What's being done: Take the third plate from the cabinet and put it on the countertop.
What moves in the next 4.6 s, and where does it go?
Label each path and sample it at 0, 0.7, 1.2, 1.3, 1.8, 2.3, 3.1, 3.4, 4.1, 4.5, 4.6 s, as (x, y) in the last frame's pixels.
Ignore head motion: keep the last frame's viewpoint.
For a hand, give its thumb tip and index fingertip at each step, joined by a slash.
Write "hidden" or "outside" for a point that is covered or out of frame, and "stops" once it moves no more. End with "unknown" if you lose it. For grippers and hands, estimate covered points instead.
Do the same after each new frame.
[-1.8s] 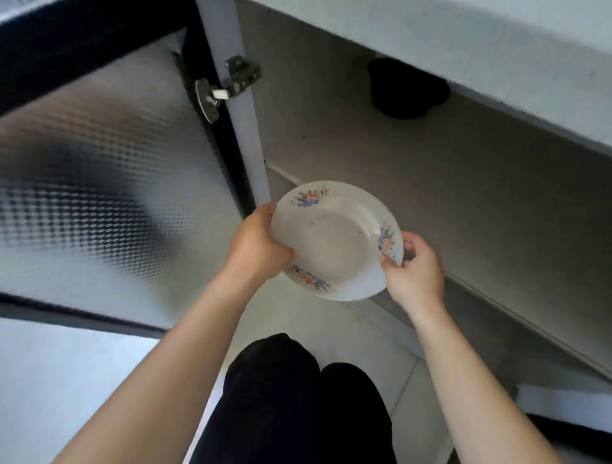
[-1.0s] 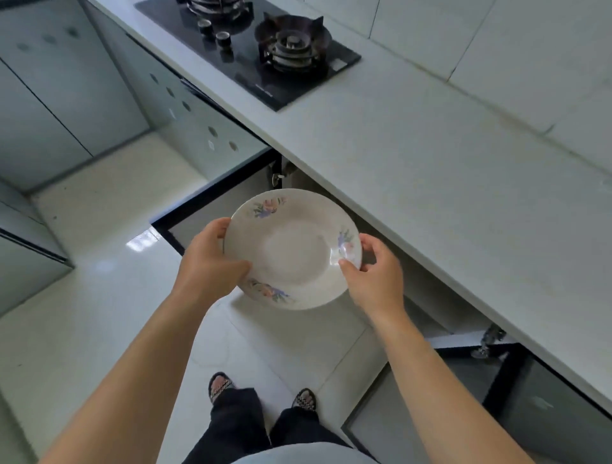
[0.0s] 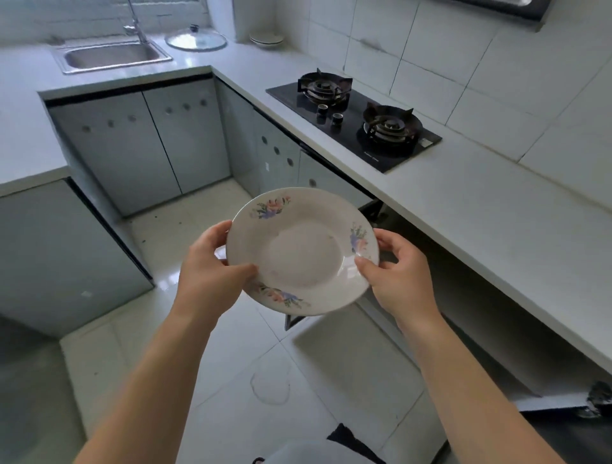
white floral plate: (302, 251) (156, 169) (147, 106) (141, 96) (125, 39) (174, 18) (221, 0) outside (254, 15) (259, 22) (259, 23)
left hand: (252, 270)/(239, 219) (115, 188)/(91, 159) (114, 118)/(94, 96) (110, 106)/(91, 85) (98, 42)/(89, 23) (155, 21)/(153, 9) (209, 8)/(211, 1) (223, 3)/outside (243, 21)/(250, 18) (249, 28)/(253, 25) (249, 30)/(253, 27)
right hand: (354, 258)/(366, 231) (203, 170)/(206, 153) (185, 112)/(188, 99) (177, 102)/(180, 90) (156, 49)/(162, 39) (197, 27)/(201, 16) (239, 11)/(239, 0) (251, 9)/(250, 0) (268, 27)/(271, 25) (271, 34)/(274, 32) (272, 35)/(274, 33)

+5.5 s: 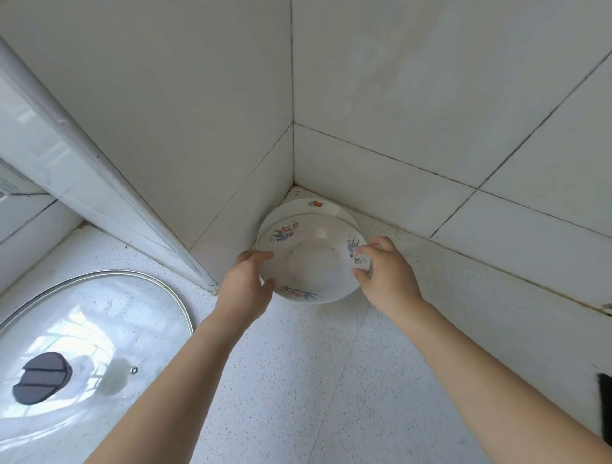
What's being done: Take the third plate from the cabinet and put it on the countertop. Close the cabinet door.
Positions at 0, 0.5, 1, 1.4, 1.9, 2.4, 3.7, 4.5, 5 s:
white floral plate: (313, 258) (313, 259) (314, 251) (312, 243) (311, 246) (314, 293) hidden hidden hidden
left hand: (274, 277)/(271, 252) (281, 285)/(277, 269) (307, 295)/(310, 290) (303, 294)/(305, 286) (307, 296)/(305, 278) (366, 380)/(359, 347) unknown
right hand: (355, 266)/(358, 247) (330, 302)/(330, 291) (331, 296)/(329, 285) (331, 294)/(329, 283) (332, 290)/(331, 268) (404, 407)/(407, 364) unknown

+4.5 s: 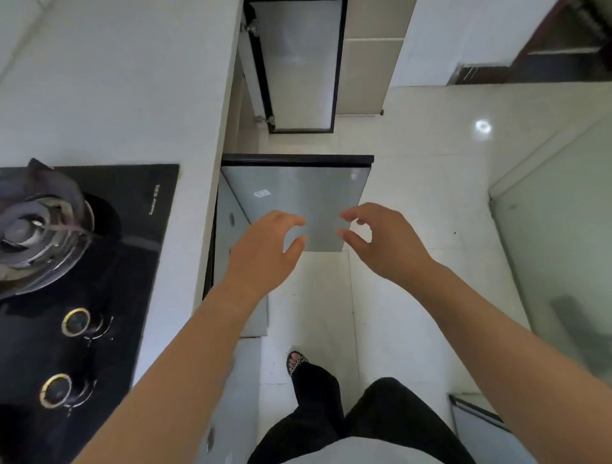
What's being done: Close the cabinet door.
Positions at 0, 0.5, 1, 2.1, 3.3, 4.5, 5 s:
black-framed glass cabinet door: (300, 198) (307, 197) (307, 200) (272, 149) (241, 107) stops
black-framed glass cabinet door: (299, 65) (299, 65) (299, 65) (299, 65) (299, 65) outside (304, 3)
left hand: (302, 234)/(304, 220) (299, 181)/(298, 155) (305, 174)/(301, 147) (275, 111)/(264, 94) (268, 18)/(254, 7) outside outside
right hand: (340, 230)/(341, 215) (336, 176)/(342, 154) (339, 176)/(339, 152) (289, 86)/(285, 82) outside outside outside

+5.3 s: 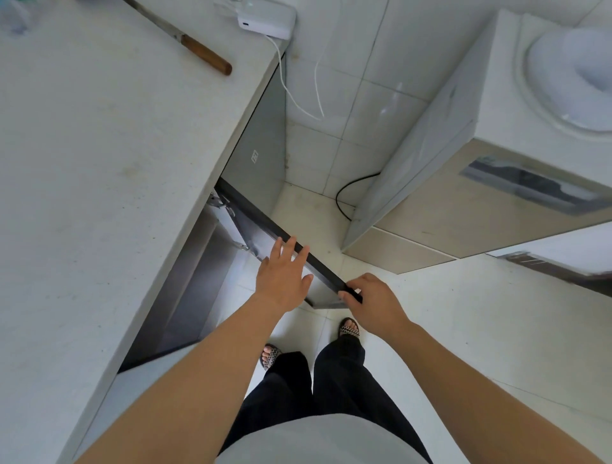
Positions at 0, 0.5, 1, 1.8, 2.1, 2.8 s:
black-framed glass cabinet door: (292, 256) (285, 259) (265, 258) (231, 258) (223, 257) (213, 263)
left hand: (311, 270)/(305, 242) (309, 271)/(297, 252) (294, 290)/(269, 273) (205, 368)/(191, 348) (207, 371)/(169, 355) (182, 379)/(135, 357)
right hand: (343, 289)/(344, 285) (325, 236)/(324, 227) (285, 248)/(271, 244) (243, 291)/(201, 284) (230, 301)/(186, 284) (220, 317)/(177, 293)

